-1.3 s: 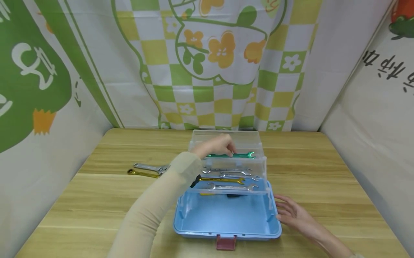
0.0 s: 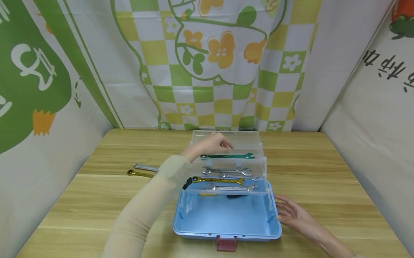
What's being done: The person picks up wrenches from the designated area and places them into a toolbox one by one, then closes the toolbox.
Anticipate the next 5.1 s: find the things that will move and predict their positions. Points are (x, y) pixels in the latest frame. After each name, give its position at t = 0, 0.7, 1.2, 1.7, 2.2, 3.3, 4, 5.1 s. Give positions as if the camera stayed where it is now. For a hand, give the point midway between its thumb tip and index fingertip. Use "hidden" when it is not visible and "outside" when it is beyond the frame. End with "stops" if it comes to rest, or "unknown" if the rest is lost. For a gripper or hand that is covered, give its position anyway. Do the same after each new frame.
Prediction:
gold combination wrench: (148, 175) (148, 175) (148, 175) (148, 175) (148, 175) (148, 175) (148, 175) (156, 171)
left hand: (225, 150) (210, 145) (193, 147) (177, 153) (166, 159) (152, 171) (150, 173) (150, 175)

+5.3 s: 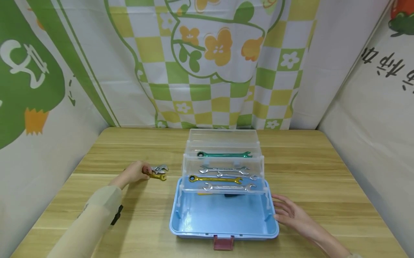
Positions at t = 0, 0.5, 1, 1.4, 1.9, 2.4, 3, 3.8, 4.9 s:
gold combination wrench: (147, 174) (147, 175) (146, 175) (146, 173) (149, 165) (154, 159) (163, 151) (184, 144) (210, 139)
left hand: (146, 174) (145, 176) (144, 177) (144, 173) (147, 166) (152, 159) (162, 152) (182, 145) (207, 141)

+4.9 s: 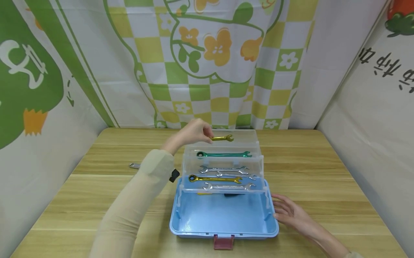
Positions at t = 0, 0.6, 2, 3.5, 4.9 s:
gold combination wrench: (210, 139) (214, 144) (215, 149) stops
left hand: (207, 141) (213, 145) (214, 148) (216, 144) (176, 153)

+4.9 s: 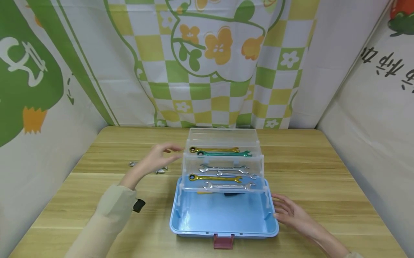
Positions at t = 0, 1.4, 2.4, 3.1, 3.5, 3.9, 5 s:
silver adjustable wrench: (157, 171) (157, 171) (152, 167) (152, 167) (153, 168) (154, 169) (148, 167)
left hand: (177, 152) (150, 163) (148, 167) (149, 168) (149, 168) (147, 170) (145, 168)

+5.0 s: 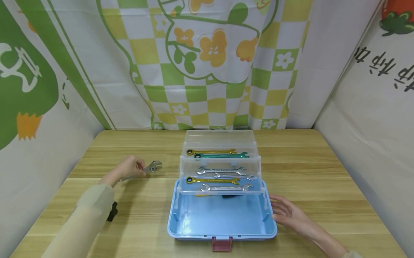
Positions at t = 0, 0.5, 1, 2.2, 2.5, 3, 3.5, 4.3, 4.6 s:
silver adjustable wrench: (141, 171) (143, 163) (149, 151) (179, 132) (187, 131) (202, 131) (214, 133) (218, 139) (219, 139)
left hand: (142, 172) (143, 163) (149, 150) (178, 132) (185, 130) (200, 130) (211, 133) (216, 139) (217, 139)

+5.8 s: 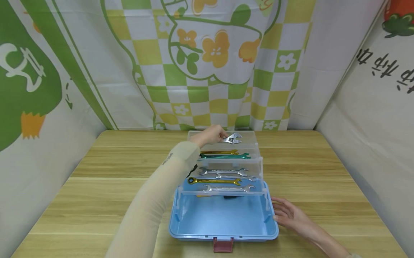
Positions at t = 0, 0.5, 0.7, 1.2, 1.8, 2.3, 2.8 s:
left hand: (220, 140) (220, 141) (219, 141) (218, 137) (201, 143) (178, 157) unknown

